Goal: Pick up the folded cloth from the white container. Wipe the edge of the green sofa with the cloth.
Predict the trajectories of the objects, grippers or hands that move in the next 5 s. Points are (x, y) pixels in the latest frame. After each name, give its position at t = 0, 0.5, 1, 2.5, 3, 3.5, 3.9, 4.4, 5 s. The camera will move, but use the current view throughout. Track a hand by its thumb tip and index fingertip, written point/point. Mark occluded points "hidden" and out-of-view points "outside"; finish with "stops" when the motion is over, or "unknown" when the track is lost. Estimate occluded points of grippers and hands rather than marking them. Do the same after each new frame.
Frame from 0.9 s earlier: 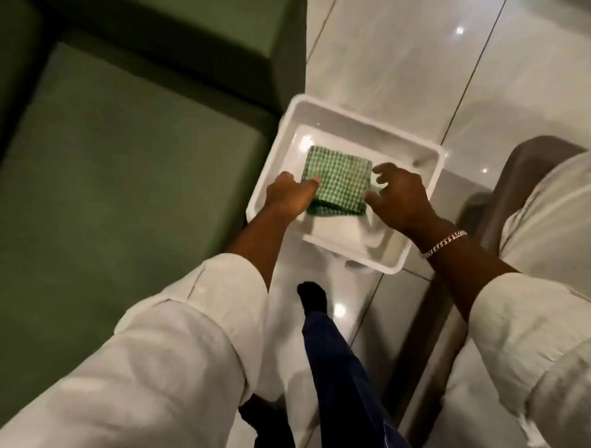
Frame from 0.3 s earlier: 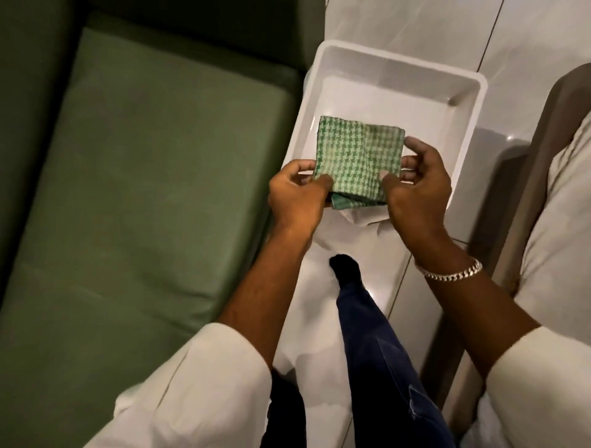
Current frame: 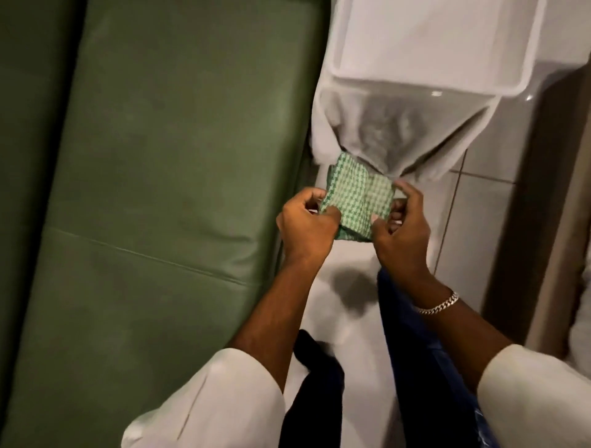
green checkered folded cloth: (358, 197) (317, 232) (286, 226) (298, 188) (300, 196) (296, 207) (286, 243) (280, 260) (279, 290)
left hand: (333, 212)/(334, 205) (305, 243)/(304, 236) (290, 218)/(293, 184) (299, 199)/(299, 164) (313, 200)/(312, 166) (308, 221)/(310, 184) (293, 242)/(289, 200) (284, 268)/(278, 229) (281, 284)/(286, 250)
right hand: (378, 220)/(395, 184) (311, 239)/(310, 231) (294, 221)/(303, 209) (300, 190)/(307, 174) (305, 194)/(307, 182) (301, 205)/(303, 190) (289, 244)/(295, 226) (279, 262)/(288, 242) (283, 292)/(289, 273)

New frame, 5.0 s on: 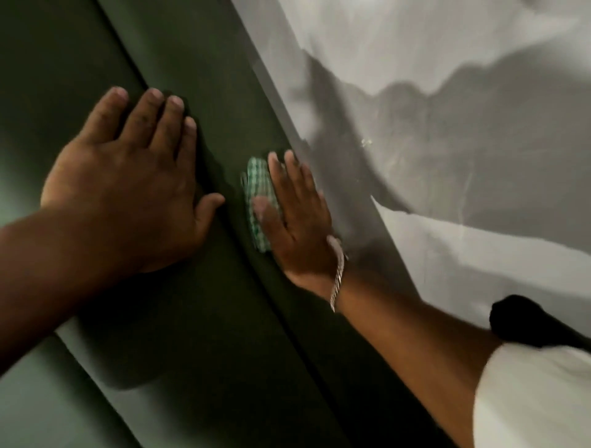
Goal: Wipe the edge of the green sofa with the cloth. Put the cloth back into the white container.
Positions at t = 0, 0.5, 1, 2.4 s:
green checkered folded cloth: (266, 199) (281, 235) (323, 305) hidden
left hand: (219, 183)/(184, 105) (247, 246)/(206, 173) (291, 286)/(272, 214) unknown
right hand: (258, 196)/(275, 153) (281, 239)/(290, 191) (313, 305)/(323, 266) unknown

